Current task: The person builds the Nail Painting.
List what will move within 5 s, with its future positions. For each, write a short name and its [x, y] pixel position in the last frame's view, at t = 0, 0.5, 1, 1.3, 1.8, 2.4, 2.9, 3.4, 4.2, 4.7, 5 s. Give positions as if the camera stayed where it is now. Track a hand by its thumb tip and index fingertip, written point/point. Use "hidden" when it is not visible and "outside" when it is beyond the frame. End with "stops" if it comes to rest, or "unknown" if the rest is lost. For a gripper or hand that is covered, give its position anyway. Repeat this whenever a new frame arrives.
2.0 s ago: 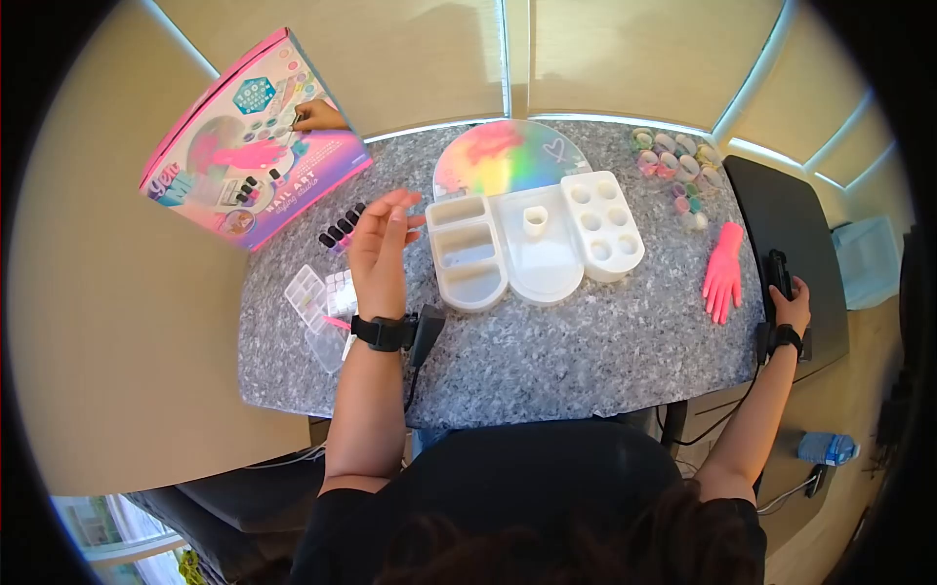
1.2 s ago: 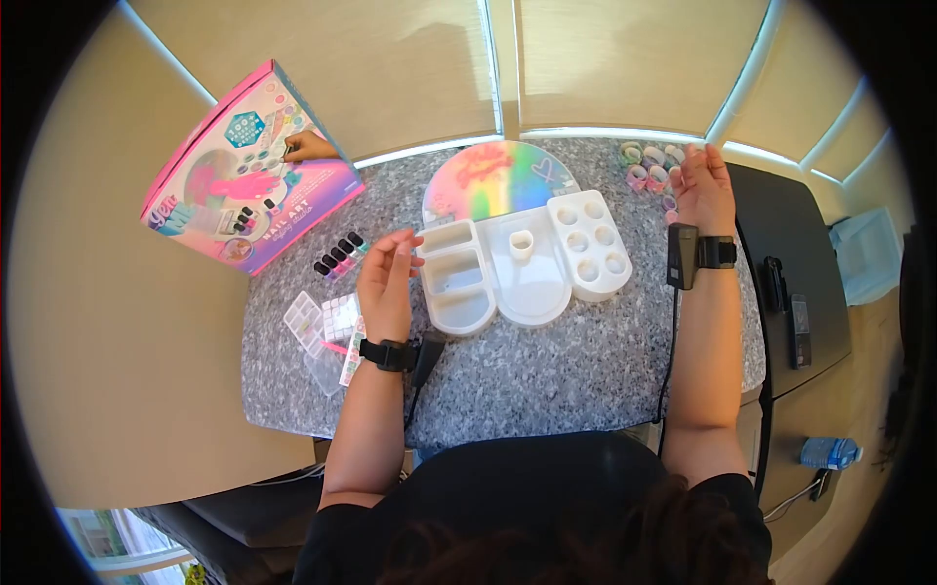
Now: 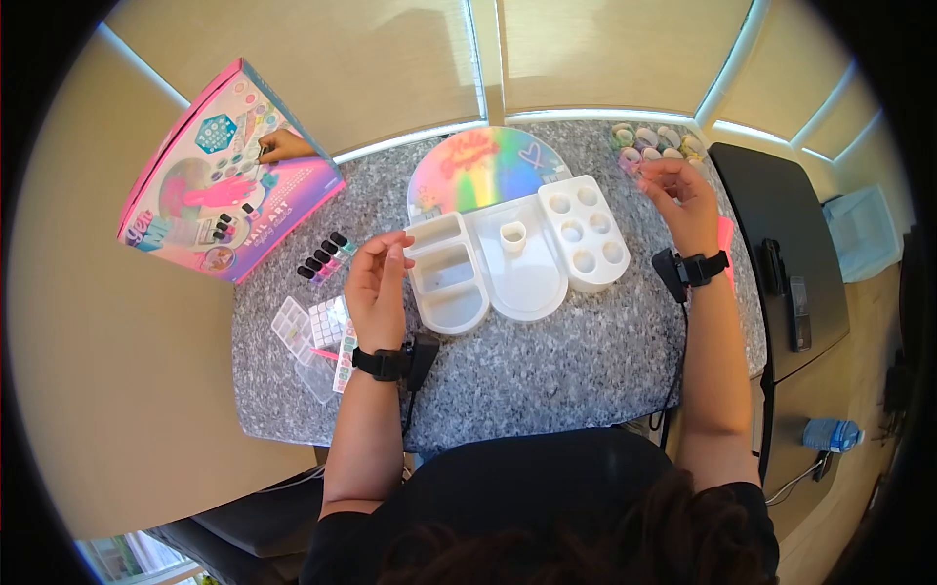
purple glitter pot: [664, 190] [664, 190] [664, 190] [660, 189] [655, 189] [560, 195] [561, 199] [575, 213] stops
green glitter pot: [677, 185] [677, 185] [677, 185] hidden hidden hidden hidden [677, 180] [600, 200] stops
left hand: [393, 244]/[399, 229] [394, 245]/[400, 230] [388, 247]/[393, 230] [391, 245]/[395, 229] [402, 247]/[403, 232] [430, 278]/[417, 233] [438, 291]/[426, 234] [440, 291]/[423, 236] [445, 304]/[438, 249] stops
right hand: [636, 184]/[640, 167] [638, 168]/[644, 161] [705, 161]/[715, 164] [667, 180]/[682, 168] [657, 193]/[661, 183] [567, 203]/[571, 184] [564, 204]/[565, 193] [673, 187]/[676, 177] [606, 203]/[604, 188] [647, 187]/[644, 174] [665, 201]/[668, 191]

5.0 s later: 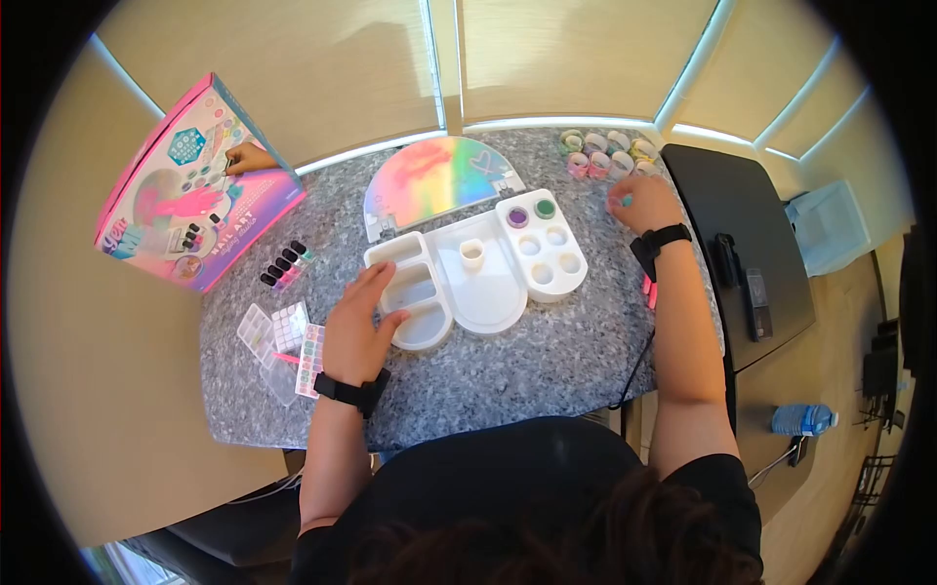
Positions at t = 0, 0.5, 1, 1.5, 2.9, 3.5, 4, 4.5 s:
pink glitter pot: [616, 202] [536, 243] [529, 250] stops
teal glitter pot: [619, 197] [619, 197] [621, 195] [623, 194] [554, 247] stops
silver-blue glitter pot: [611, 211] [611, 211] hidden hidden [589, 240] [548, 277] [534, 285] [534, 285]
white glitter pot: [636, 219] [636, 219] [636, 219] [636, 219] [636, 219] [636, 219] [629, 228] [575, 264]
right hand: [613, 203]/[617, 194] [540, 246]/[540, 237] [577, 208]/[577, 201] [617, 203]/[626, 189] [592, 245]/[593, 227] [552, 283]/[548, 265] [630, 234]/[630, 212] [580, 270]/[582, 251]

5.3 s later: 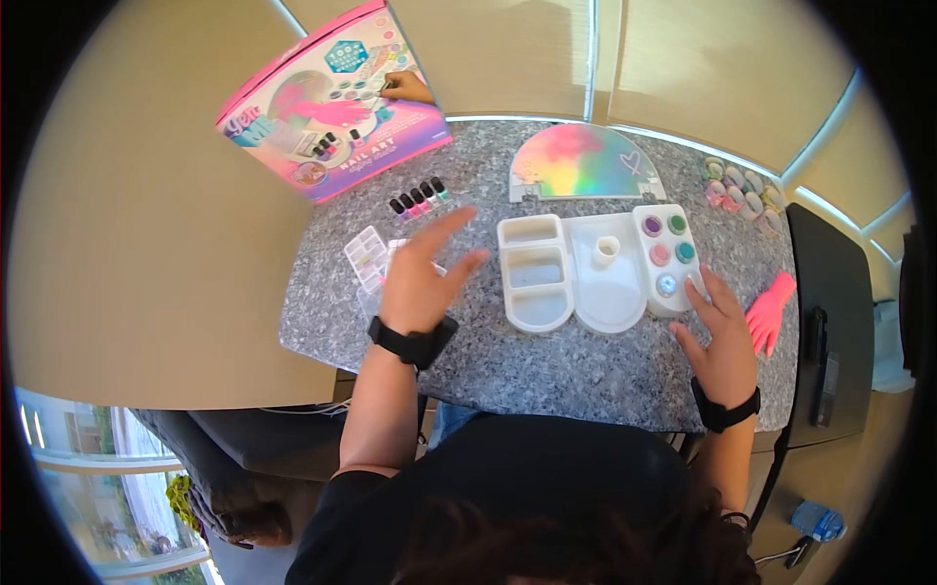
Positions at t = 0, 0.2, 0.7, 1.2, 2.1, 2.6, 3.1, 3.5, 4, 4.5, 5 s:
purple nail polish bottle: [400, 211] [400, 211] [400, 218] [510, 273] [506, 266] stops
pink nail polish bottle: [411, 206] [411, 206] [411, 206] [411, 206] [417, 211] [420, 214] [523, 273] stops
bright pink nail polish bottle: [422, 202] [422, 202] [422, 202] [422, 202] [422, 202] [422, 202] [422, 202] [422, 202] [423, 204] [540, 250] [540, 269]
left hand: [485, 251]/[470, 209] [399, 208]/[381, 182] [392, 208]/[385, 198] [502, 271]/[504, 254] [443, 227]/[436, 190] [423, 216]/[413, 206] [520, 275]/[517, 261] [518, 272]/[521, 250] [423, 203]/[412, 186] [519, 259]/[523, 237] [532, 271]/[534, 261]
right hand: [682, 326]/[691, 278] [688, 325]/[690, 282] [678, 326]/[692, 294] [665, 326]/[683, 299] stops

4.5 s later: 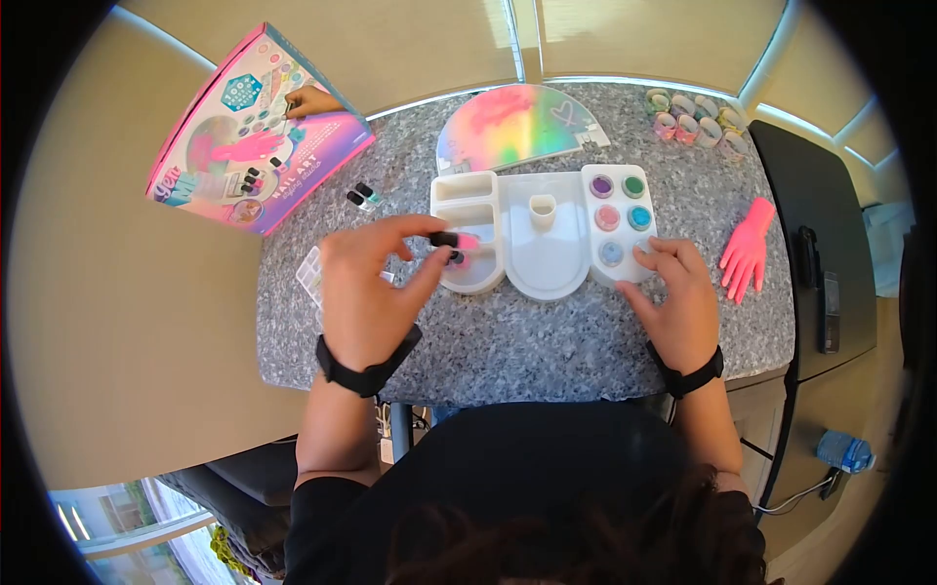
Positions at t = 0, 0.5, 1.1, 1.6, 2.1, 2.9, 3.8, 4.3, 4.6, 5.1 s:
white plastic organizer tray: [545, 230] [544, 230] [543, 229] [543, 229] [544, 229] [546, 229] [545, 230] [546, 232] [550, 228] [519, 207]
bright pink nail polish bottle: [457, 240] [472, 255] [462, 256] stops
pale nail polish bottle: [362, 202] [362, 202] [362, 202] [447, 235] [482, 251] [477, 257] stops
mint green nail polish bottle: [370, 195] [370, 195] [370, 195] [370, 195] [370, 195] [370, 195] [457, 275] [464, 267] [446, 252] [446, 252]
left hand: [440, 253]/[438, 229] [468, 257]/[468, 247] [355, 200]/[336, 187] [445, 243]/[435, 225] [482, 259]/[482, 242] [438, 227]/[420, 190] [458, 279]/[449, 265] [462, 279]/[450, 254] [462, 296]/[432, 248] [445, 287]/[405, 234]
right hand: [628, 285]/[644, 253] [628, 285]/[643, 253] [630, 284]/[645, 252] [628, 285]/[645, 253] [630, 287]/[646, 255] [631, 286]/[646, 254] [631, 286]/[645, 254] [633, 286]/[646, 254] [641, 279]/[653, 246] [621, 249]/[620, 216]

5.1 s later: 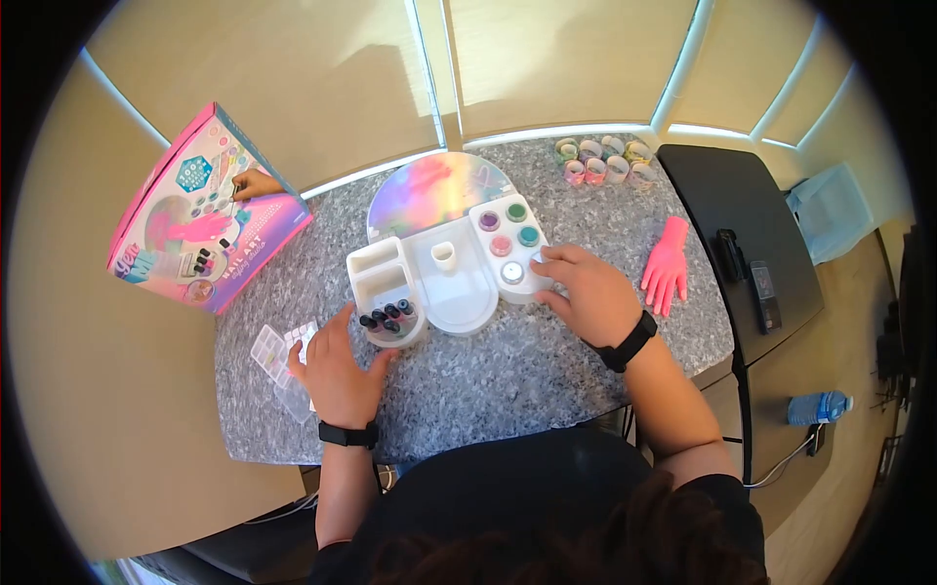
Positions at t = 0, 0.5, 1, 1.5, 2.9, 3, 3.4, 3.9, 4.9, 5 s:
green curled sticker strip: [567, 149] [573, 146] [553, 139] [525, 357] [509, 360] stops
purple curled sticker strip: [590, 149] [580, 196] [564, 255] [542, 326] [508, 353] [512, 344] [513, 356] [510, 351] [500, 361] [502, 355]
left hand: [390, 352]/[349, 307] [376, 352]/[338, 318] [376, 358]/[353, 332] [474, 368]/[478, 342] [499, 360]/[492, 341] [500, 357]/[496, 337] [495, 333]/[488, 321] [486, 341]/[472, 322] [487, 348]/[481, 320] [487, 350]/[480, 320]
right hand: [542, 293]/[538, 264] [572, 152]/[567, 144] [577, 139]/[563, 134] [557, 358]/[552, 358] [531, 354]/[531, 317] [540, 341]/[538, 312] [543, 331]/[552, 320] [538, 339]/[537, 315] [521, 344]/[513, 332] [530, 332]/[522, 326]

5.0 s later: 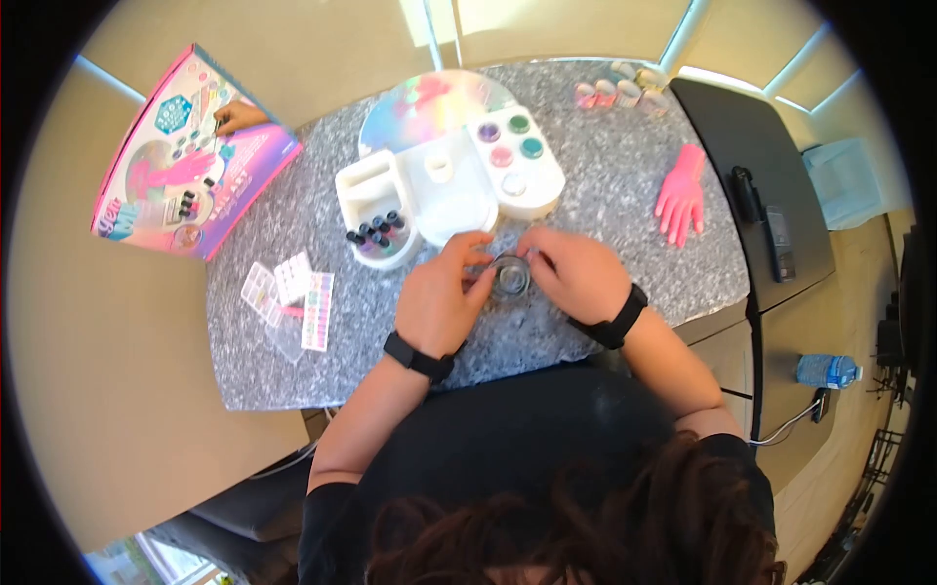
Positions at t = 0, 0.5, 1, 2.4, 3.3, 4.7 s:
light blue curled sticker strip: [622, 70] [618, 69] [540, 57] [498, 246] [498, 299] [510, 274]
left hand: [490, 271]/[483, 238] [489, 274]/[474, 246] [447, 243]/[432, 209] [462, 264]/[453, 249] [477, 331]/[485, 321] [489, 301]/[487, 267]
right hand: [537, 253]/[529, 246] [613, 66]/[618, 62] [555, 54]/[558, 45] [538, 242]/[534, 230] [535, 288]/[532, 275] [641, 67]/[649, 69]

